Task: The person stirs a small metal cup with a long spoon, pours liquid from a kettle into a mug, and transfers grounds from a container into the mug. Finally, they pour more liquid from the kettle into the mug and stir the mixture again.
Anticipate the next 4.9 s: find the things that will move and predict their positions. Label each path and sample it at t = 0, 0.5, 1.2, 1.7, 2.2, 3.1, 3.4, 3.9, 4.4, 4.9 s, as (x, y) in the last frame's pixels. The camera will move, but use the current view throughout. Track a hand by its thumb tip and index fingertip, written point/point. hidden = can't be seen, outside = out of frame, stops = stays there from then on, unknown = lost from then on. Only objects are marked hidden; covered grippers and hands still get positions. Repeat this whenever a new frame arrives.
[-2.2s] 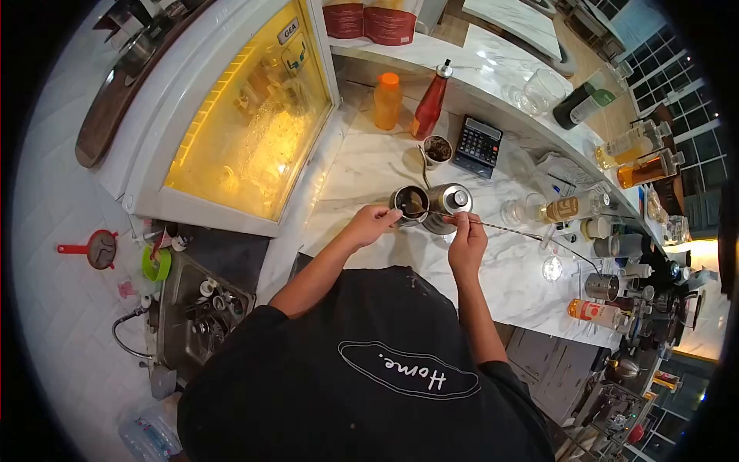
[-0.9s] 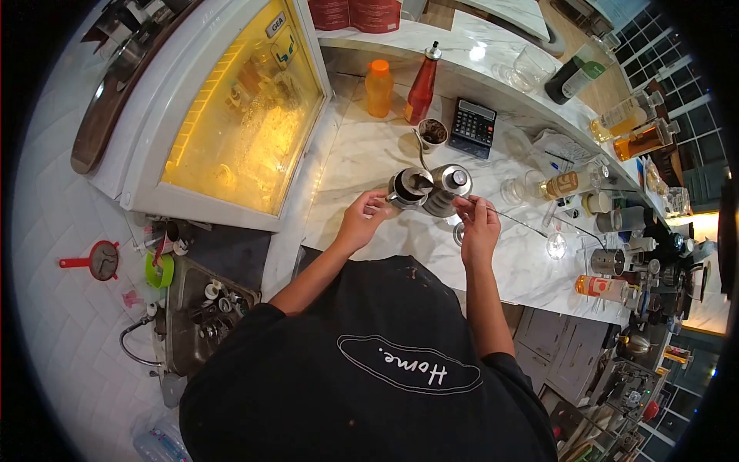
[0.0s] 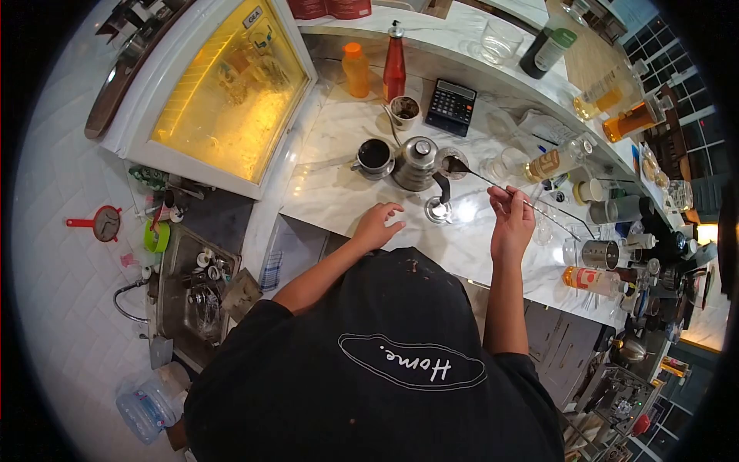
long twisted metal bar spoon: (513, 195) (523, 236) (491, 233) (491, 232) (492, 237) (470, 252) (465, 258) (469, 261) (474, 261) (480, 262)
left hand: (402, 225)/(400, 209) (432, 229)/(437, 207) (403, 243)/(388, 213) (402, 242)/(387, 217) (398, 236)/(383, 210) (365, 213)/(363, 187) (362, 212)/(363, 187) (365, 211)/(366, 184) stops
right hand: (520, 193)/(508, 188) (528, 231)/(518, 228) (487, 228)/(478, 228) (487, 226)/(478, 226) (490, 230)/(481, 229) (473, 247)/(466, 242) (471, 255)/(464, 250) (471, 256)/(462, 251) (478, 256)/(468, 253) (482, 256)/(473, 252)

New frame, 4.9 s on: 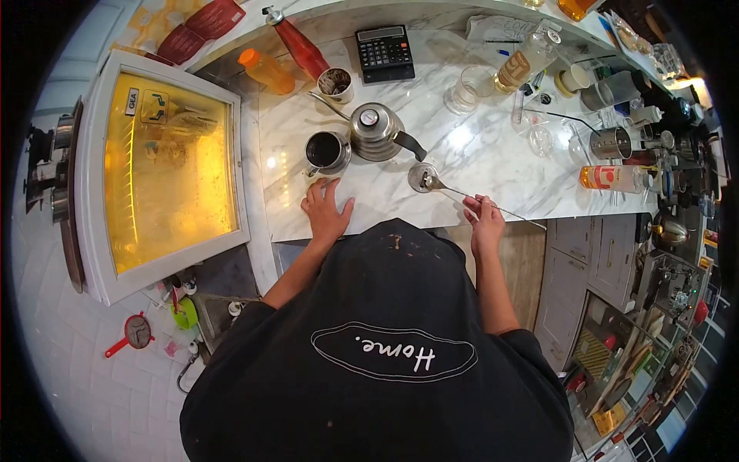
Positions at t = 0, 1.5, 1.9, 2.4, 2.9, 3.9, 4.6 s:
long twisted metal bar spoon: (486, 204) (346, 188) stops
left hand: (352, 202)/(337, 180) (312, 172)/(319, 179) (312, 172)/(319, 180) (307, 165)/(315, 169) (308, 164)/(315, 171) (313, 169)/(316, 181) (315, 170)/(316, 186)
right hand: (486, 197)/(475, 196) (331, 176)/(327, 170) (331, 176)/(330, 168) (329, 171)/(328, 164) (327, 175)/(326, 167) stops

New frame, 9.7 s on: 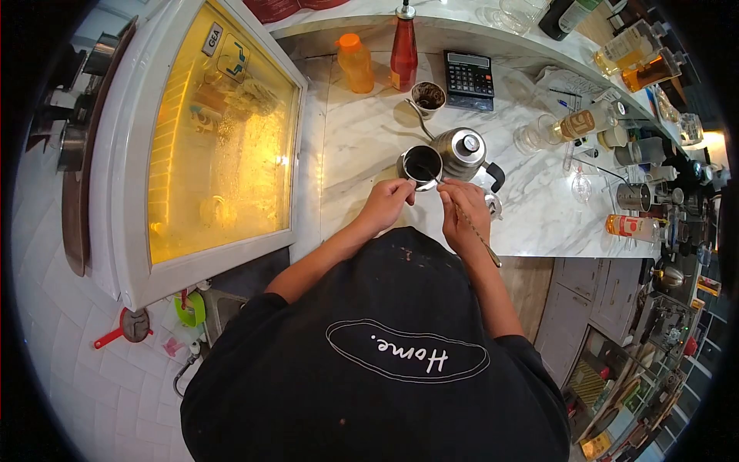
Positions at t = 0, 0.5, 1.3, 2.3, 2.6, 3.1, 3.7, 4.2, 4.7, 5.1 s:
long twisted metal bar spoon: (457, 210) (458, 211) (461, 214) (461, 211) (464, 209) (472, 210) (475, 200) (470, 206) (472, 198) (472, 200)
left hand: (411, 183)/(410, 201) (412, 184)/(411, 201) (412, 183)/(410, 201) (413, 182)/(408, 201) (409, 178)/(404, 197) (405, 172)/(397, 192) stops
right hand: (441, 194)/(442, 190) (442, 195)/(442, 191) (445, 197)/(444, 194) (446, 197)/(445, 190) (448, 195)/(447, 188) (453, 195)/(453, 191) (457, 188)/(456, 184) (451, 191)/(449, 188) stops

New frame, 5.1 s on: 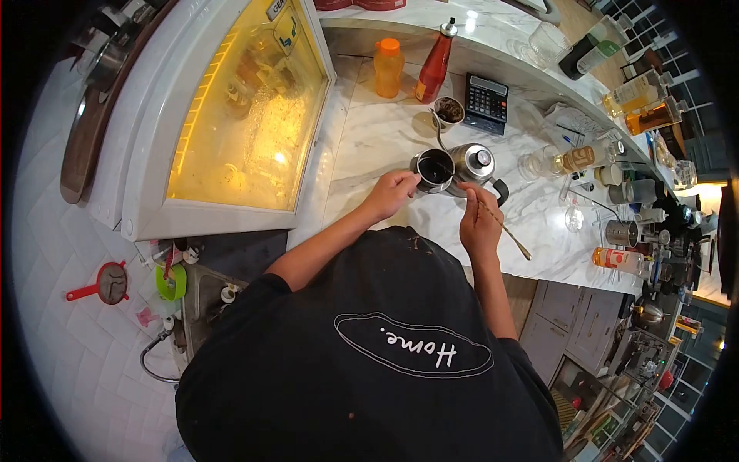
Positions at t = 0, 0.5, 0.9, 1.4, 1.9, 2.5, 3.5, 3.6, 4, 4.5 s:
long twisted metal bar spoon: (482, 206) (478, 206) (482, 209) (484, 213) (500, 206) (518, 217) (540, 203) (543, 196) (547, 190) (536, 159)
small metal coffee filter cup: (434, 169) (434, 169) (433, 166) (433, 166) (428, 165) (430, 166) (452, 123) (460, 108) (461, 94) (454, 99)
left hand: (416, 176)/(410, 193) (418, 178)/(411, 194) (417, 176)/(408, 194) (415, 178)/(408, 196) (411, 178)/(409, 195) (413, 179)/(408, 196) (432, 132)/(426, 154) (441, 114)/(436, 136) (446, 94)/(439, 110) (438, 93)/(425, 100)
right hand: (467, 192)/(462, 187) (465, 194)/(461, 188) (472, 195)/(465, 189) (473, 196)/(466, 191) (501, 195)/(486, 188) (530, 213)/(513, 205) (551, 200)/(535, 191) (555, 194)/(538, 186) (554, 187)/(539, 182) (544, 154)/(529, 152)

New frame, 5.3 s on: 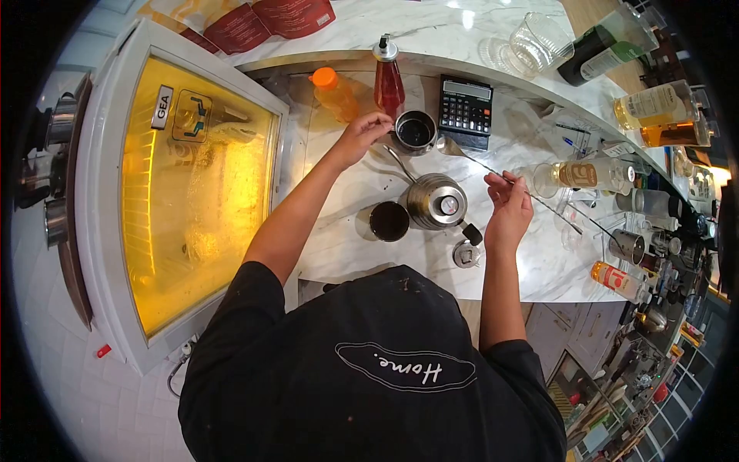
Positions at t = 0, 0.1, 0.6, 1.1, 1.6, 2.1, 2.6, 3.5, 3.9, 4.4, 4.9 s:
long twisted metal bar spoon: (514, 185) (517, 190) (522, 259) (525, 287) (509, 270) (504, 262) (503, 263) (506, 264) (506, 264) (506, 264) hidden
left hand: (388, 123)/(394, 126) (381, 127)/(385, 126) (349, 215)/(350, 212) (359, 256)/(359, 252) (388, 296)/(387, 289) (391, 305)/(390, 298) (400, 301)/(400, 294) (394, 302)/(391, 296) (364, 295)/(360, 288) (343, 284)/(340, 277) (344, 313)/(340, 306)
right hand: (523, 179)/(503, 174) (528, 185)/(507, 179) (535, 263)/(518, 254) (537, 290)/(522, 285) (521, 272)/(507, 269) (513, 262)/(501, 262) (511, 264)/(499, 263) (496, 286)/(488, 280) (407, 272)/(421, 246) (379, 243)/(388, 207) (383, 252)/(385, 222)

